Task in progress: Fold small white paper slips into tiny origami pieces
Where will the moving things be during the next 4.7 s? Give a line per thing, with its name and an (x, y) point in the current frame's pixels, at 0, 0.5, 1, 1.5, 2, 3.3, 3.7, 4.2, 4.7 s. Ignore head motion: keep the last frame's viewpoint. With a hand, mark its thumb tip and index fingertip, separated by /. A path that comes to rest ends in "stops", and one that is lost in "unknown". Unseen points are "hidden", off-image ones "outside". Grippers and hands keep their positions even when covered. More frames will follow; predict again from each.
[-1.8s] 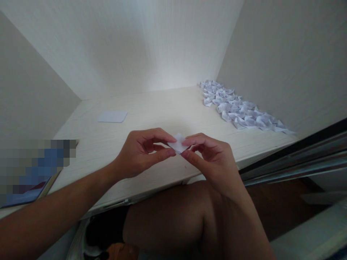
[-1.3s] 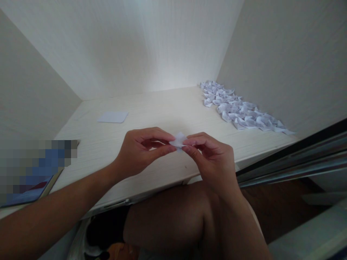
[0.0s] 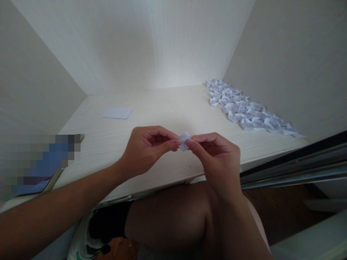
left hand: (184, 142)/(179, 141) (183, 142)/(185, 136) (185, 141)/(185, 138) (183, 142)/(184, 140) (181, 139)/(178, 136) (185, 155)/(187, 143) (184, 148)/(186, 141) (186, 142)/(184, 137) (184, 140)/(184, 139)
right hand: (185, 141)/(191, 140) (184, 139)/(188, 138) (183, 140)/(188, 138) (181, 142)/(186, 138) (181, 141)/(187, 136) (182, 151)/(182, 142) (183, 146)/(184, 142) (183, 141)/(182, 141) (183, 140)/(181, 140)

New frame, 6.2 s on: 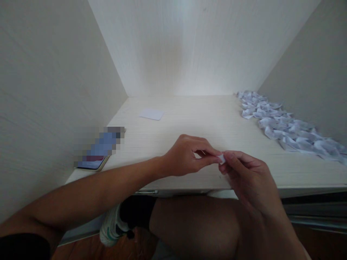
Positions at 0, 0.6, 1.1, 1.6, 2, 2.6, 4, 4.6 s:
small folded white origami piece: (222, 158) (221, 155) (224, 151) (221, 149) (221, 149) (224, 151) (222, 159) (219, 162)
left hand: (222, 161)/(223, 159) (223, 158)/(222, 151) (223, 151)/(224, 146) (221, 148)/(219, 143) (220, 148)/(220, 145) (222, 148)/(221, 144) (219, 162)/(221, 153) (217, 166)/(218, 154)
right hand: (224, 152)/(221, 157) (223, 151)/(221, 153) (227, 152)/(224, 145) (226, 150)/(224, 148) (227, 147)/(224, 148) (229, 151)/(230, 148) (225, 161)/(227, 153) (221, 165)/(222, 157)

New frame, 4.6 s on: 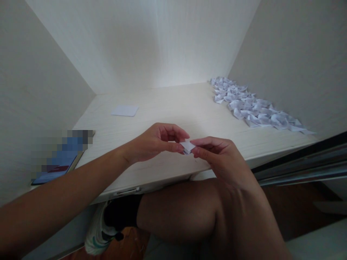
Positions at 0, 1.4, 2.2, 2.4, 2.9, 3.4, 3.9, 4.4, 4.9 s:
small folded white origami piece: (188, 147) (187, 144) (183, 143) (182, 145) (183, 143) (183, 146) (181, 139) (182, 134) (182, 132)
left hand: (186, 151)/(186, 140) (188, 147)/(186, 136) (185, 148)/(186, 136) (184, 149)/(184, 136) (194, 147)/(185, 136) (187, 148)/(184, 140) (182, 136)/(180, 131) (176, 133)/(180, 127) (174, 132)/(182, 128)
right hand: (189, 149)/(190, 142) (187, 144)/(189, 139) (182, 142)/(186, 138) (180, 144)/(185, 140) (181, 142)/(184, 140) (181, 144)/(184, 140) (184, 137)/(185, 132) (181, 133)/(182, 133) (181, 134)/(183, 134)

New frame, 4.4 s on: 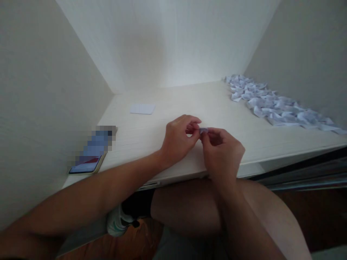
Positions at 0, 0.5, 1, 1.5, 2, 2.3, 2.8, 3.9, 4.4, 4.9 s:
small folded white origami piece: (203, 131) (203, 129) (200, 136) (201, 146) (209, 145) (212, 148) (209, 148) (204, 144) (204, 143) (242, 108)
left hand: (197, 130)/(202, 124) (195, 129)/(204, 125) (203, 137)/(195, 132) (204, 141)/(200, 144) (203, 147)/(204, 152) (202, 147)/(209, 157) (204, 149)/(206, 156) (201, 145)/(197, 147) (200, 142)/(197, 144) (201, 138)/(203, 129)
right hand: (203, 130)/(202, 131) (202, 131)/(203, 131) (201, 137)/(203, 124) (207, 147)/(207, 150) (218, 147)/(212, 150) (222, 149)/(218, 153) (212, 150)/(210, 152) (211, 145)/(208, 149) (210, 144)/(209, 147) (246, 110)/(245, 113)

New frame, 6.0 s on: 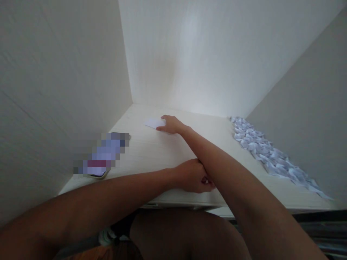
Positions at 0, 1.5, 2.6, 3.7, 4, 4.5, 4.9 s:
white rectangular paper slip: (156, 123) (162, 112) (206, 157) (220, 153) (219, 153) (220, 156) (219, 157)
left hand: (213, 185)/(208, 188) (218, 183)/(207, 185) (213, 149)/(205, 142) (219, 151)/(213, 143) (220, 150)/(213, 143) (218, 151)/(213, 145) (219, 152)/(212, 147)
right hand: (157, 129)/(160, 119) (169, 113)/(167, 116) (219, 169)/(212, 156) (223, 152)/(219, 158) (223, 152)/(224, 155) (225, 154)/(227, 147) (226, 154)/(226, 151)

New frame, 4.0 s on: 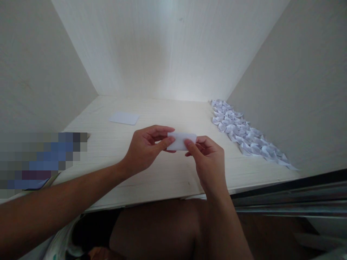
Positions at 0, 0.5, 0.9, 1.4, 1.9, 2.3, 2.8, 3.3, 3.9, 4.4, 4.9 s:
white rectangular paper slip: (181, 142) (181, 144) (181, 146) (181, 148) (182, 155) (180, 158) (179, 153) (180, 154) (183, 150) (181, 149) (180, 148)
left hand: (179, 138)/(175, 131) (178, 139)/(175, 133) (179, 140)/(175, 135) (178, 141)/(176, 136) (179, 147)/(179, 141) (180, 151)/(179, 141) (182, 152)/(178, 140) (182, 152)/(178, 141) (183, 147)/(179, 146) (181, 144)/(178, 145) (181, 143)/(177, 146)
right hand: (185, 139)/(188, 142) (187, 141)/(189, 133) (188, 141)/(188, 138) (188, 143)/(188, 139) (181, 148)/(180, 149) (179, 152)/(178, 159) (178, 148)/(178, 152) (182, 144)/(180, 150) (186, 140)/(185, 145) (183, 139)/(182, 144) (184, 139)/(182, 144)

